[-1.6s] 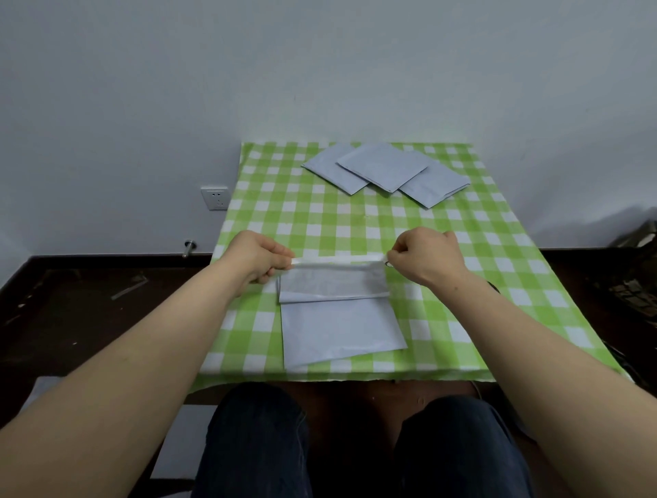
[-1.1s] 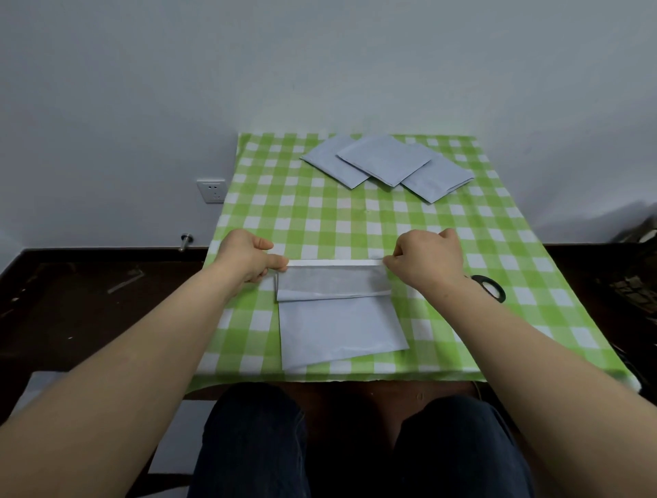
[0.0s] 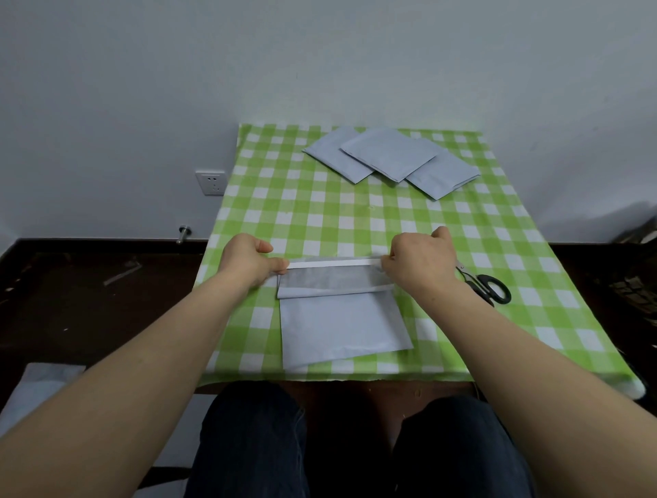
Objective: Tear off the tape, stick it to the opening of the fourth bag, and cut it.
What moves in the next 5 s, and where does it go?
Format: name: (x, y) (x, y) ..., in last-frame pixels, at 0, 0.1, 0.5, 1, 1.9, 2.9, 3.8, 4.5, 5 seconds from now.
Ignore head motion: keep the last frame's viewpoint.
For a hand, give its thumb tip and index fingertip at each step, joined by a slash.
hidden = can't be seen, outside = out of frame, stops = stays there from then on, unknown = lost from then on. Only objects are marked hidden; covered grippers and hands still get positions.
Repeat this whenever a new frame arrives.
thin white tape roll: hidden hidden hidden hidden hidden hidden (393, 245) (378, 239) (373, 239)
black-handled scissors: (476, 282) (476, 282) (476, 282) (476, 282) (476, 282) (476, 282) (476, 282) (465, 280) (445, 318)
white tape backing strip: (335, 263) (335, 264) (334, 265) (336, 269) (363, 269) (385, 269) (324, 272) stops
left hand: (292, 265)/(270, 252) (291, 265)/(270, 254) (289, 266)/(271, 255) (287, 266)/(278, 251) (350, 271)/(351, 273) (367, 272)/(376, 255) (396, 250)/(384, 251) (368, 248)/(366, 258) (367, 254)/(368, 260)
right hand: (402, 250)/(405, 262) (402, 251)/(403, 261) (403, 252)/(402, 260) (404, 252)/(403, 262) (397, 249)/(407, 263) (416, 254)/(419, 263) (414, 251)/(386, 224) (473, 297)/(504, 308) (449, 304)/(433, 348)

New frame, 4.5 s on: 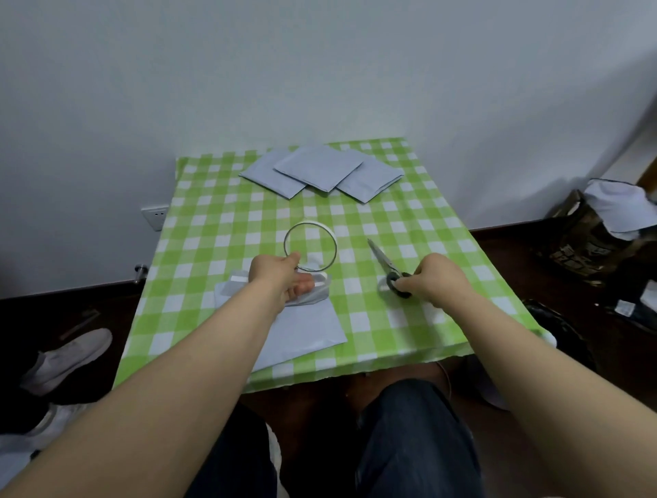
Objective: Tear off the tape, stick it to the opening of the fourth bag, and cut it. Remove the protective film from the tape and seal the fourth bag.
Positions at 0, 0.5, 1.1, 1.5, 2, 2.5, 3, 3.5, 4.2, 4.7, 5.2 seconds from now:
gray plastic mailer bag: (298, 322) (298, 322) (298, 322) (298, 322) (298, 322) (298, 322) (298, 322) (298, 322) (281, 320) (277, 319) (275, 320)
thin white tape roll: (310, 246) (305, 247) (298, 246) (297, 246) (282, 250) (280, 251) (292, 235) (375, 246) (397, 270) stops
black-handled scissors: (391, 270) (364, 306) (342, 314) (336, 311) (335, 309) (334, 310) (410, 259) (413, 265) (419, 272) stops
white tape backing strip: (240, 278) (240, 278) (240, 278) (240, 278) (240, 278) (240, 278) (240, 278) (240, 278) (298, 281) (293, 273) (302, 267)
left hand: (299, 255)/(299, 265) (299, 261)/(301, 267) (296, 262)/(302, 272) (295, 264)/(300, 268) (286, 279)/(298, 273) (284, 279)/(297, 274) (298, 262)/(304, 266) (368, 261)/(365, 269) (281, 272)/(284, 261) (296, 271)/(291, 243) (302, 255)/(300, 261)
right hand: (397, 284)/(420, 289) (358, 293)/(351, 335) (338, 297)/(331, 345) (332, 296)/(328, 336) (334, 294)/(330, 333) (330, 294)/(330, 334) (404, 279)/(416, 295) (383, 250)/(390, 244) (350, 275)/(343, 285) (321, 269)/(326, 272) (326, 257)/(325, 252)

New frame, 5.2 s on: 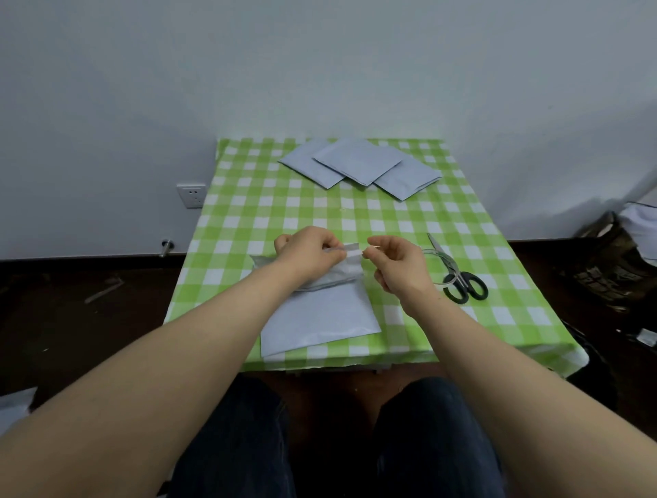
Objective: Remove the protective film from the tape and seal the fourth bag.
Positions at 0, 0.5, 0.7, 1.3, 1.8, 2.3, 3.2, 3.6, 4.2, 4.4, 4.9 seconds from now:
gray plastic mailer bag: (316, 303) (316, 308) (313, 308) (319, 309) (336, 314) (340, 312) (338, 303) stops
left hand: (346, 244)/(342, 249) (350, 250)/(339, 260) (345, 252)/(331, 265) (344, 247)/(340, 257) (351, 243)/(344, 247) (349, 241)/(345, 245) (348, 246)/(349, 251) (352, 248)/(351, 256) (342, 252)/(343, 257) (340, 251)/(341, 255) (338, 250)/(339, 253)
right hand: (368, 248)/(367, 243) (351, 256)/(353, 263) (353, 263)/(356, 268) (350, 269)/(354, 263) (351, 260)/(356, 258) (351, 259)/(349, 257) (352, 251)/(353, 252) (351, 251)/(353, 253) (352, 253)/(351, 255) (353, 252)/(354, 255) (358, 255)/(359, 258)

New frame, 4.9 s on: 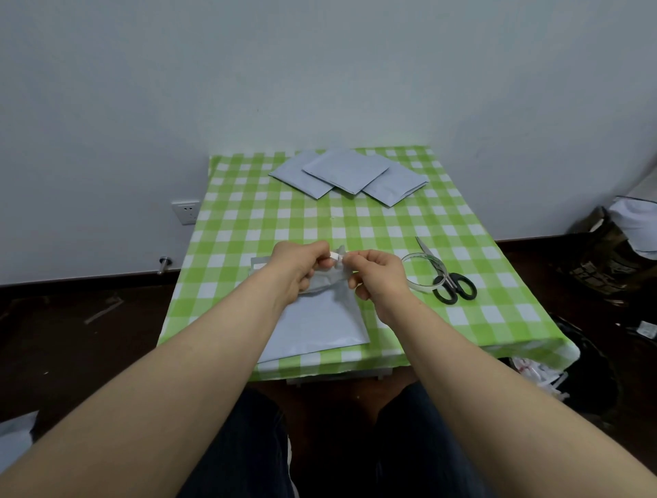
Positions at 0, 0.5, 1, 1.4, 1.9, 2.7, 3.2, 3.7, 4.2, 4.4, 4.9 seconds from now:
white tape backing strip: (335, 256) (336, 252) (335, 251) (315, 246) (290, 245) (283, 246) (247, 238) (187, 211) (292, 216) (334, 296) (318, 292)
left hand: (325, 258)/(326, 260) (327, 255)/(330, 258) (323, 255)/(328, 257) (299, 249)/(304, 251) (266, 245)/(273, 244) (280, 247)/(274, 245) (232, 237)/(216, 237) (166, 210)/(162, 211) (277, 206)/(283, 199) (308, 267)/(317, 265) (289, 270)/(297, 269)
right hand: (345, 261)/(346, 265) (349, 254)/(346, 264) (353, 255)/(347, 262) (362, 264)/(358, 266) (350, 259)/(350, 266) (352, 268)/(347, 271) (365, 270)/(354, 276) (372, 278)/(360, 276) (371, 265)/(367, 264) (369, 280)/(365, 269) (371, 298)/(348, 288)

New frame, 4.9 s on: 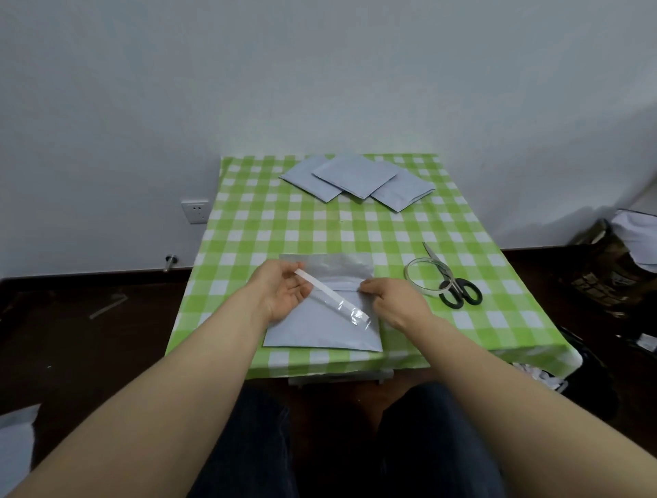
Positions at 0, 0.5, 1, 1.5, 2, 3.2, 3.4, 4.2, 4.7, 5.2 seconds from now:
gray plastic mailer bag: (325, 303) (324, 289) (324, 289) (324, 289) (324, 289) (327, 295) (328, 296) (324, 305) stops
white tape backing strip: (328, 293) (384, 230) (616, 290) (590, 373) hidden hidden hidden hidden hidden hidden
left hand: (300, 270)/(309, 269) (314, 240)/(337, 255) (503, 233)/(520, 260) (618, 301)/(627, 323) (599, 295)/(610, 314) (319, 301)/(326, 302) (310, 300)/(317, 299) (279, 302)/(277, 313) (280, 323)/(276, 321) (280, 332)/(270, 331)
right hand: (380, 300)/(357, 289) (395, 258)/(389, 261) (598, 319)/(587, 311) (599, 388)/(588, 382) (575, 367)/(566, 368) (366, 282)/(372, 279) (369, 283)/(373, 276) (366, 313)/(372, 325) (366, 333)/(374, 334) (366, 343)/(375, 340)

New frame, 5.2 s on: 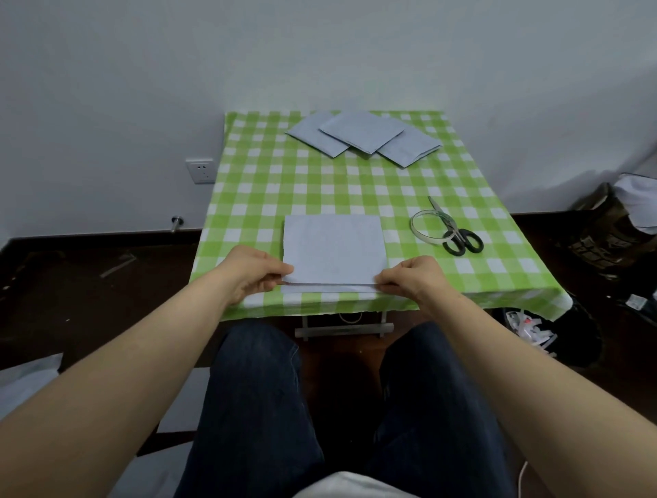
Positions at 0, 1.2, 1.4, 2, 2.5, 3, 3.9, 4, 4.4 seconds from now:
left hand: (293, 272)/(284, 271) (290, 287)/(282, 284) stops
right hand: (373, 283)/(382, 281) (382, 283)/(391, 284) (378, 286)/(388, 287) (377, 287)/(389, 290) (378, 286)/(391, 289) stops

